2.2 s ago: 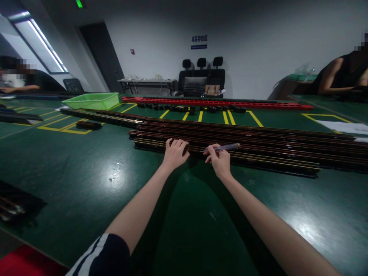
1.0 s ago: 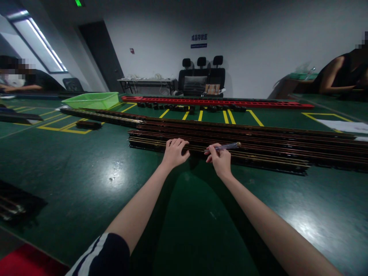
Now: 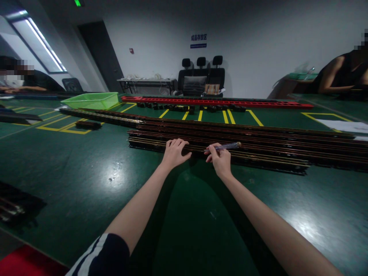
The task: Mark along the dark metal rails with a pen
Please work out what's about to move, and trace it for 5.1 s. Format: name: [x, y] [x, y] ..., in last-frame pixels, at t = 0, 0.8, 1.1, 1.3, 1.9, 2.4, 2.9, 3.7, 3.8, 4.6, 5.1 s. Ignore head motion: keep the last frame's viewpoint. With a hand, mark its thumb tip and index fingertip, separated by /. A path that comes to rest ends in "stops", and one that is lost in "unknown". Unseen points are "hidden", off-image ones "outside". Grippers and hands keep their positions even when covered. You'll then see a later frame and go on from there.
long dark metal rail: [206, 153] [206, 154] [204, 153] [202, 152] [198, 152] stops
left hand: [190, 152]/[188, 145] [189, 151]/[188, 145] [188, 150]/[187, 145] [187, 150]/[187, 144] [182, 149]/[188, 145] unknown

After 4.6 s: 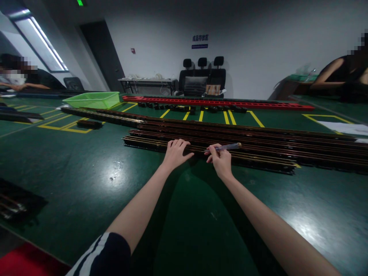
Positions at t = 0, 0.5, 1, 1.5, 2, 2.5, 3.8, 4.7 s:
long dark metal rail: [199, 153] [198, 153] [195, 152] [191, 151] [190, 151] [191, 151] [190, 151] [184, 150]
left hand: [192, 153]/[189, 145] [192, 152]/[189, 145] [189, 151]/[188, 144] [184, 150]/[188, 145] [183, 150]/[188, 145] [188, 150]/[188, 145] [192, 152]/[187, 145] [186, 150]/[188, 145]

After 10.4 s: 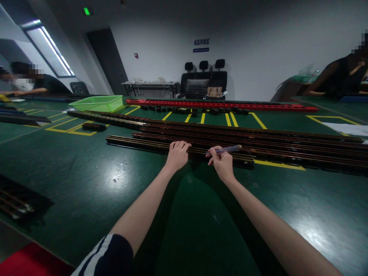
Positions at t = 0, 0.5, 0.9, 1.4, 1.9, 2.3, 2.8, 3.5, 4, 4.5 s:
long dark metal rail: [177, 151] [176, 151] [176, 151] [176, 151] [176, 151] [176, 151] [176, 151] [173, 150] [168, 150] [168, 150]
left hand: [184, 152]/[191, 146] [184, 152]/[191, 147] [184, 152]/[191, 147] [184, 152]/[191, 147] [192, 154]/[191, 146] [194, 155]/[191, 147] [194, 154]/[190, 147] [190, 152]/[189, 146] [185, 152]/[189, 147] [185, 151]/[189, 147]

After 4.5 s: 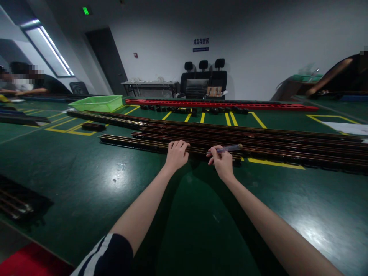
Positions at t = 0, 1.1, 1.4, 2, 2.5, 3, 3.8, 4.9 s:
left hand: [185, 151]/[189, 147] [193, 154]/[190, 146] [194, 155]/[189, 147] [194, 155]/[190, 147] [194, 155]/[189, 147] [193, 153]/[188, 147] [186, 151]/[190, 146] [193, 154]/[192, 147]

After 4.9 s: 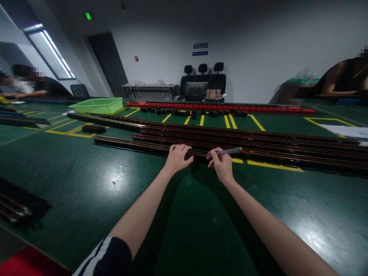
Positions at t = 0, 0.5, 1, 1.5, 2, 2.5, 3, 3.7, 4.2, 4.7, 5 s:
long dark metal rail: [160, 151] [160, 151] [161, 151] [161, 151] [160, 151] [160, 152] [159, 151] [153, 150] [151, 150] [149, 149] [148, 152]
left hand: [192, 156]/[191, 149] [194, 157]/[191, 149] [194, 157]/[191, 149] [195, 157]/[190, 150] [195, 157]/[190, 149] [195, 157]/[190, 149] [192, 156]/[190, 149] [185, 154]/[191, 148] [185, 153]/[189, 148] [185, 153]/[186, 149] [187, 157]/[188, 152]

